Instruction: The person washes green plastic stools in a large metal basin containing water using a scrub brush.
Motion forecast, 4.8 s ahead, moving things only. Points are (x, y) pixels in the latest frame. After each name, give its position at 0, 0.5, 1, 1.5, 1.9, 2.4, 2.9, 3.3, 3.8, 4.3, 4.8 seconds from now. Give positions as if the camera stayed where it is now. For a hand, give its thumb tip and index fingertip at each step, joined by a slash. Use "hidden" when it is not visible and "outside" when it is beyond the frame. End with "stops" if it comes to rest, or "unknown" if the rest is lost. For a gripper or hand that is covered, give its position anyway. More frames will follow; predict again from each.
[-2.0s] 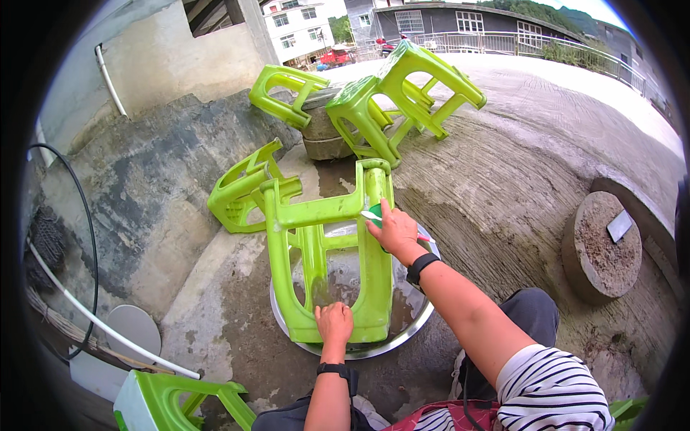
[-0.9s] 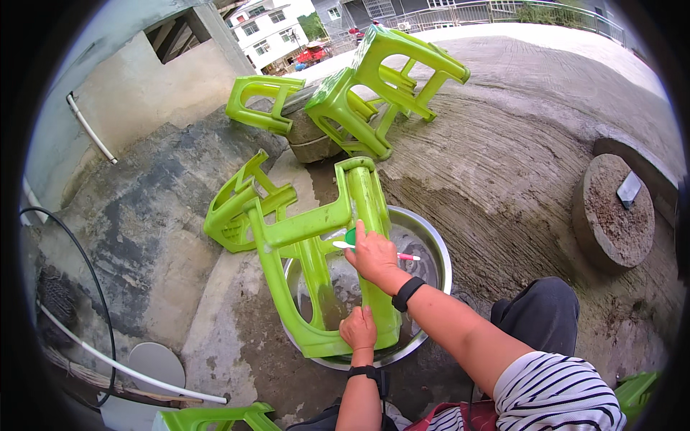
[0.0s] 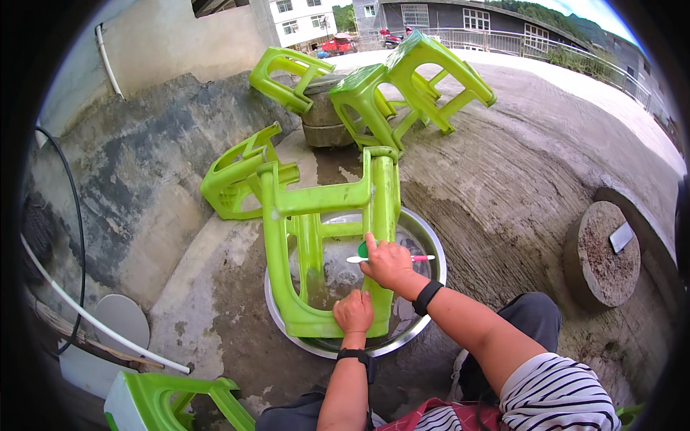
green plastic stool: (329, 246) (328, 244) (342, 233) (342, 227) (344, 232) (341, 233) (335, 245) (336, 233) (335, 233) (328, 238) (328, 236)
green scrub brush: (367, 252) (368, 281) (386, 213) (385, 209) (387, 264) (377, 330) (375, 295) (321, 288) (312, 275) (342, 194) (322, 269)
pink and white toothbrush: (390, 259) (392, 291) (392, 208) (391, 202) (400, 252) (382, 315) (392, 301) (348, 289) (339, 282) (346, 192) (343, 282)
left hand: (367, 291)/(361, 300) (364, 292)/(358, 301) (358, 290)/(351, 301) (355, 286)/(349, 297) (356, 288)/(348, 298) (335, 286)/(329, 298) (302, 291)/(310, 294) (293, 269)/(303, 275) (294, 264)/(301, 271) (296, 269)/(288, 260) (319, 308)/(285, 263)
right hand: (363, 259)/(371, 231) (367, 291)/(374, 258) (384, 204)/(401, 202) (382, 205)/(398, 206) (390, 246)/(394, 250) (376, 310)/(379, 313) (366, 305)/(380, 266) (320, 296)/(314, 262) (313, 281)/(308, 245) (332, 194)/(351, 174) (319, 274)/(330, 241)

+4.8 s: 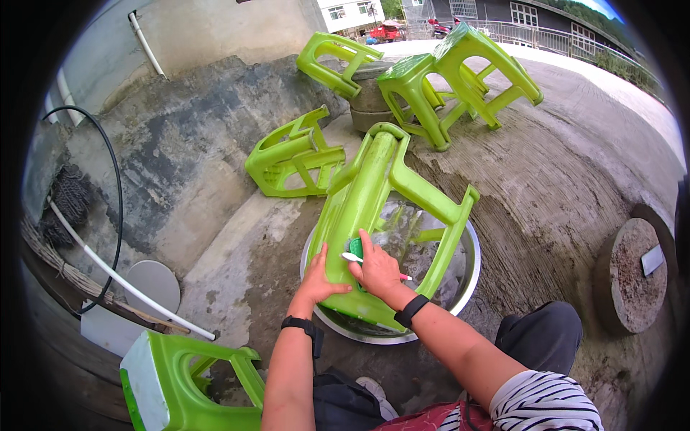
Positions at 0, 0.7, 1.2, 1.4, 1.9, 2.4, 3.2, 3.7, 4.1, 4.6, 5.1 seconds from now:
green plastic stool: (367, 221) (367, 229) (365, 225) (365, 229) (367, 231) (369, 225) (363, 238) (359, 239) (358, 238) (360, 239) (376, 220)
green scrub brush: (357, 252) (384, 214) (365, 246) (368, 282) (368, 281) (369, 295) (384, 309) (363, 299) (369, 301) (365, 299) (373, 252)
pink and white toothbrush: (376, 266) (387, 211) (384, 256) (386, 296) (386, 296) (387, 309) (401, 320) (384, 309) (389, 312) (386, 309) (393, 266)
left hand: (350, 290)/(322, 244) (353, 284)/(327, 241) (338, 256)/(332, 239) (338, 255)/(333, 238) (336, 254)/(331, 239) (345, 262)/(329, 239) (349, 257)/(336, 236) (349, 258)/(336, 234) (347, 260)/(334, 236) (349, 260)/(339, 235) (349, 267)/(332, 241)
right hand: (353, 256)/(368, 225) (374, 218)/(390, 196) (359, 258)/(370, 226) (367, 294)/(370, 259) (365, 299)/(372, 264) (368, 313)/(377, 278) (381, 323)/(382, 288) (362, 310)/(362, 275) (363, 313)/(364, 279) (362, 309)/(363, 275) (366, 266)/(371, 231)

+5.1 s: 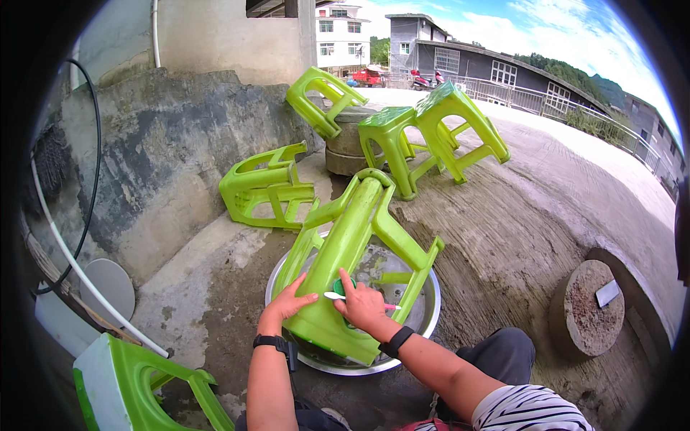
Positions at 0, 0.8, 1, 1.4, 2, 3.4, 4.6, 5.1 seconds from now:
green plastic stool: (347, 259) (342, 264) (344, 261) (336, 266) (341, 260) (359, 263) (340, 273) (340, 273)
green scrub brush: (344, 288) (362, 200) (360, 205) (337, 225) (370, 211) (393, 345) (382, 355) (392, 406)
pink and white toothbrush: (362, 302) (375, 210) (378, 213) (357, 232) (375, 203) (399, 330) (389, 337) (400, 335)
left hand: (319, 301)/(301, 275) (338, 300)/(313, 270) (335, 302)/(310, 272) (328, 303)/(304, 274) (330, 302)/(307, 274) (346, 295)/(332, 281) (392, 362)/(375, 348) (386, 408)/(386, 402)
right hand: (336, 301)/(344, 268) (355, 212)/(353, 193) (356, 216)/(352, 196) (340, 231)/(338, 211) (367, 201)/(382, 194) (390, 329)/(398, 328) (382, 337)/(383, 330) (401, 344)/(403, 339)

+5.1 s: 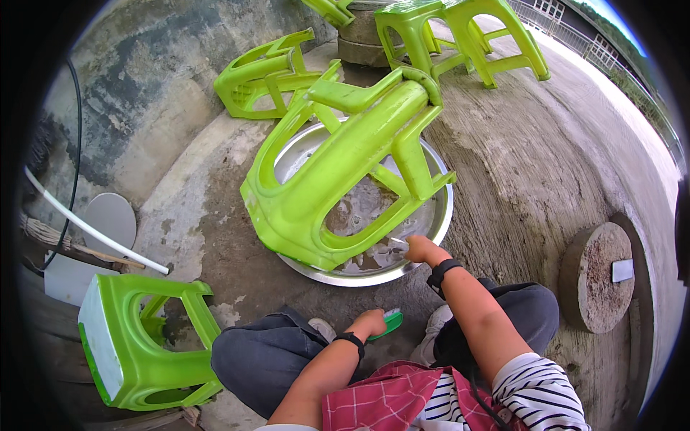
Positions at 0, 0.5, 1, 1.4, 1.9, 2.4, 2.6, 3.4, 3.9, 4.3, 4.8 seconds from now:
green plastic stool: (343, 167) (343, 167) (343, 167) (342, 160) (349, 166) (341, 169) (343, 167) (354, 159) stops
pink and white toothbrush: (405, 244) (402, 216) (397, 171) (412, 103) (408, 101) (361, 127) (372, 112) (418, 100) (427, 96) (394, 121) (430, 167)
left hand: (379, 325)/(381, 317) (384, 330)/(380, 319) (394, 291)/(388, 297) (329, 195)/(301, 157) (344, 199)/(314, 173) (341, 201)/(312, 179) unknown
right hand: (405, 255)/(409, 249) (385, 263)/(381, 261) (409, 184)/(388, 166) (406, 117)/(397, 96) (412, 106)/(412, 99) (366, 125)/(386, 122) (375, 113)/(395, 109) (418, 101)/(435, 115) (423, 97)/(435, 114) (388, 122)/(412, 132) (415, 165)/(437, 179)

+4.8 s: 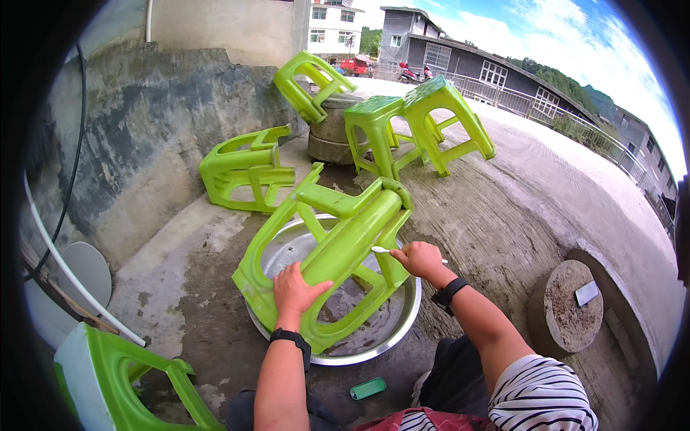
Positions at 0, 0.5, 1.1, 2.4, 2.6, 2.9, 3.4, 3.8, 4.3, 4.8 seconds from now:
pink and white toothbrush: (401, 254) (414, 222) (422, 223) (365, 260) (349, 277) (347, 274) (394, 290) (405, 243) (412, 220) (421, 222)
right hand: (389, 254)/(407, 263) (401, 223)/(420, 221) (410, 231)/(411, 235) (360, 268)/(355, 278) (350, 279)/(343, 291) (347, 278)/(341, 289) (391, 291)/(395, 299) (402, 236)/(407, 247) (411, 216)/(416, 227) (405, 223)/(416, 225)

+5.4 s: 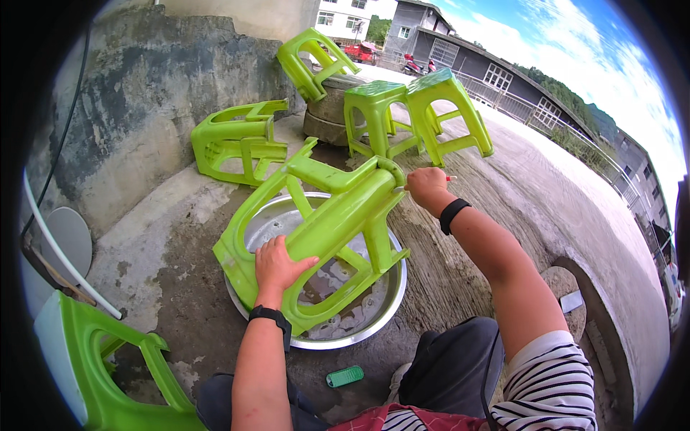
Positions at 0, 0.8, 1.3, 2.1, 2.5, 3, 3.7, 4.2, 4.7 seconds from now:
pink and white toothbrush: (423, 183) (400, 211) (429, 180) (411, 174) (401, 205) (402, 200) (401, 156) (407, 122) (407, 140)
right hand: (412, 189)/(415, 190) (395, 209)/(408, 209) (414, 177)/(424, 182) (402, 174)/(413, 184) (402, 206)/(404, 218) (394, 205)/(389, 222) (385, 169)/(398, 159) (387, 140)/(391, 138) (390, 146)/(396, 145)

